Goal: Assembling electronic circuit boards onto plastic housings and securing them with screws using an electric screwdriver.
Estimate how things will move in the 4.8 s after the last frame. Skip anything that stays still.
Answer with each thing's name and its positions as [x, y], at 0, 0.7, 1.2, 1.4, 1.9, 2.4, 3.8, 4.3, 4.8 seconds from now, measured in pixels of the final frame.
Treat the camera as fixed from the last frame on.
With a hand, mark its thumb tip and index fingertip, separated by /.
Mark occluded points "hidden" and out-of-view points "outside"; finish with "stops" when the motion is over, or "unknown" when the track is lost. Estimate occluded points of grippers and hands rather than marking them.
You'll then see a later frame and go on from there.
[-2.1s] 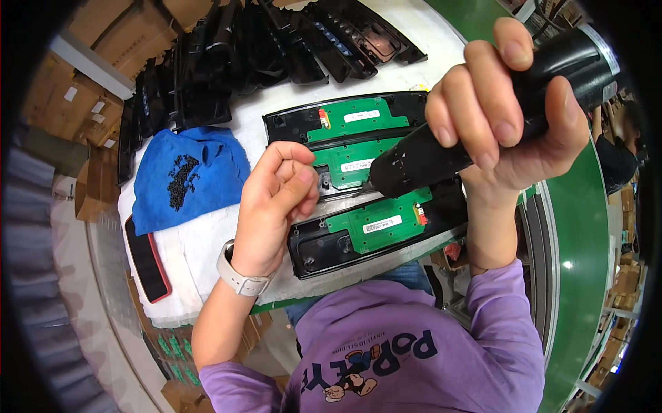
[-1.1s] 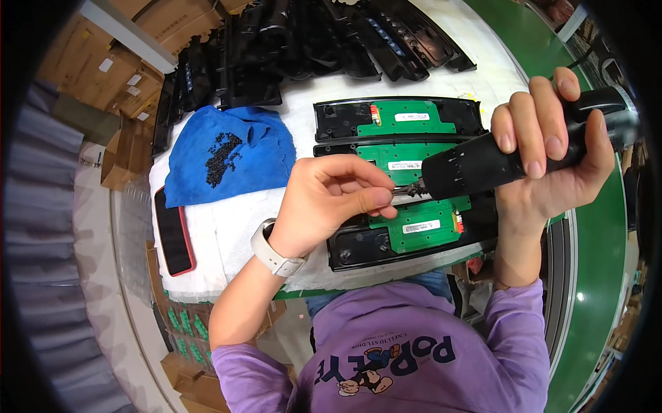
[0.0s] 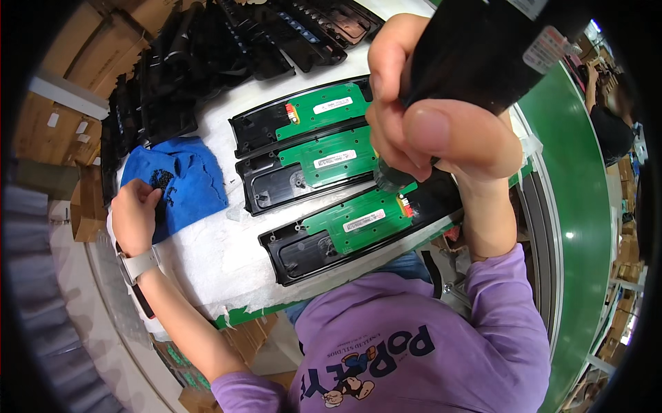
black electric screwdriver: [471, 67] [437, 71] [548, 119] [511, 143] [486, 143] [475, 145] [470, 125] [470, 121] [449, 124]
left hand: [156, 190]/[147, 192] [148, 164]/[158, 168] [256, 166]/[275, 171] [278, 178]/[296, 184] [294, 186]/[308, 185] [285, 174]/[297, 175] [308, 194]/[311, 190] [312, 202]/[314, 195] [314, 200]/[314, 196]
right hand: [409, 120]/[377, 76] [379, 160]/[369, 111] [533, 205]/[456, 74] [592, 188]/[530, 55] [583, 170]/[546, 78] [580, 163]/[532, 75] [607, 126]/[529, 35] [577, 110]/[499, 41] [561, 76]/[478, 34]

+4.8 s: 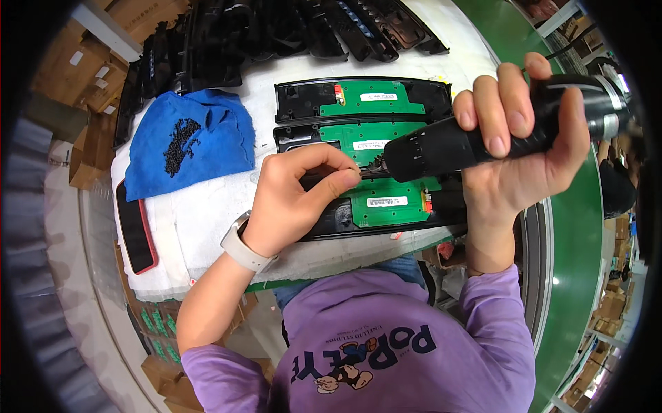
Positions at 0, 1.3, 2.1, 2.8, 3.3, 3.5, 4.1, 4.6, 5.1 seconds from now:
black electric screwdriver: [504, 131] [503, 222] [531, 153] [537, 140] [554, 124] [555, 132] [560, 145] [531, 154] [508, 145]
left hand: [350, 179]/[350, 176] [362, 173]/[361, 171] [357, 189]/[359, 178] [351, 174]/[353, 176] [354, 180]/[352, 175] [351, 171]/[353, 167] [356, 182]/[365, 176] [353, 173]/[360, 169] [333, 171]/[342, 159]
right hand: [588, 116]/[540, 72] [433, 317]/[430, 236] [608, 192]/[583, 129] [596, 137]/[546, 85] [526, 157]/[493, 99] [510, 166]/[493, 108] [556, 190]/[526, 124] [603, 166]/[578, 123] [580, 141]/[543, 100]

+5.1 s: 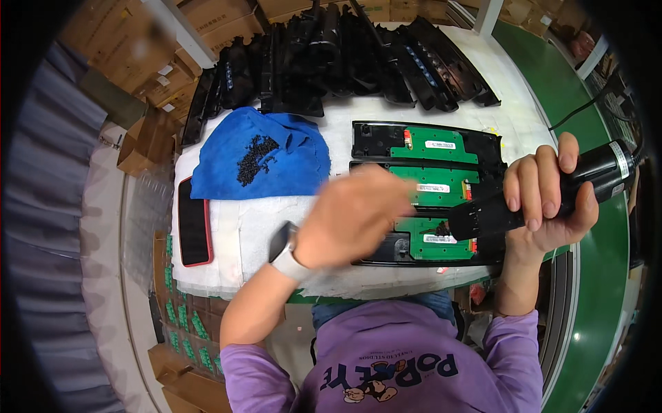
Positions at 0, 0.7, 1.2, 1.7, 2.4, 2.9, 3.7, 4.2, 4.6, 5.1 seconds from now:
black electric screwdriver: [540, 194] [560, 191] [561, 215] [557, 213] [554, 216] [552, 218] [551, 221] [560, 216] [553, 214] [552, 227]
left hand: [400, 204]/[408, 195] [250, 133]/[246, 132] [401, 197]/[408, 198] [411, 208]/[415, 203] [407, 209]/[411, 206] [410, 225]/[414, 219] [419, 210]/[423, 209] [420, 212]/[423, 211] [421, 219]/[427, 212] [417, 216]/[425, 219]
right hand: [595, 190]/[569, 158] [608, 198]/[588, 156] [623, 253]/[621, 197] [612, 243]/[605, 191] unknown

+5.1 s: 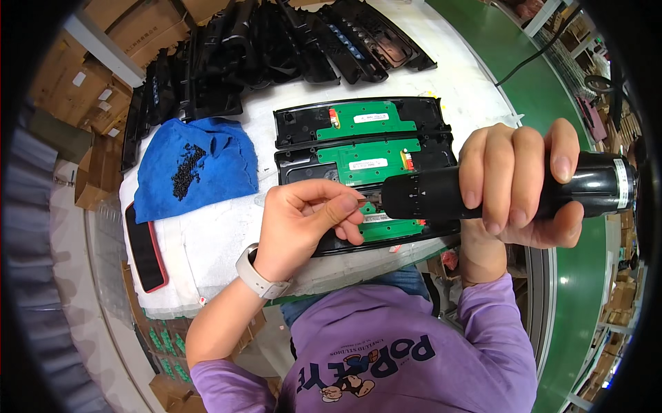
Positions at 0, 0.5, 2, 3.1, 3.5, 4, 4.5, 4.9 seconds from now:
black electric screwdriver: [507, 190] [494, 157] [535, 189] [468, 153] [437, 136] [339, 151] [336, 104] [488, 154]
left hand: [351, 201]/[361, 201] [360, 210]/[363, 194] [349, 200]/[353, 193] [303, 178]/[314, 170] [310, 178]/[323, 153] [310, 200]/[309, 191] [308, 198]/[300, 194] [298, 195]/[289, 192]
right hand: [580, 221]/[566, 161] [563, 135]/[532, 99] [547, 216]/[517, 157] [609, 157]/[549, 78] [547, 77]/[465, 35] [328, 163]/[295, 123] [268, 169]/[287, 137] [586, 158]/[541, 96]

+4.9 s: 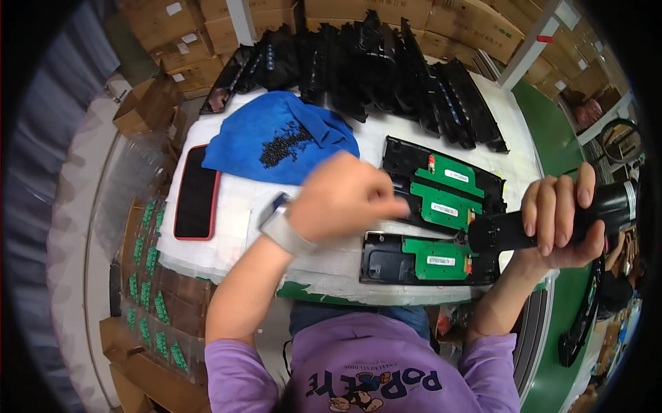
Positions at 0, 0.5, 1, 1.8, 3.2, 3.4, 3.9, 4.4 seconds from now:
black electric screwdriver: [553, 220] [554, 211] [549, 208] [542, 204] [565, 213] [563, 208] [578, 225] hidden
black housing with green circuit board: [434, 261] [434, 261] [434, 261] [434, 261] [441, 262] [441, 259] [447, 251] [454, 210]
left hand: [387, 211]/[377, 205] [277, 131]/[270, 130] [382, 166]/[384, 176] [417, 222]/[413, 216] [412, 293]/[435, 260] [412, 291]/[434, 259] [420, 270]/[438, 247] [433, 187]/[448, 173]
right hand: [600, 229]/[586, 195] [579, 235]/[561, 193] [597, 220]/[581, 187] [585, 207]/[572, 179] [553, 214]/[546, 207] [549, 212]/[543, 208] [575, 221]/[569, 206] [504, 176]/[507, 157]

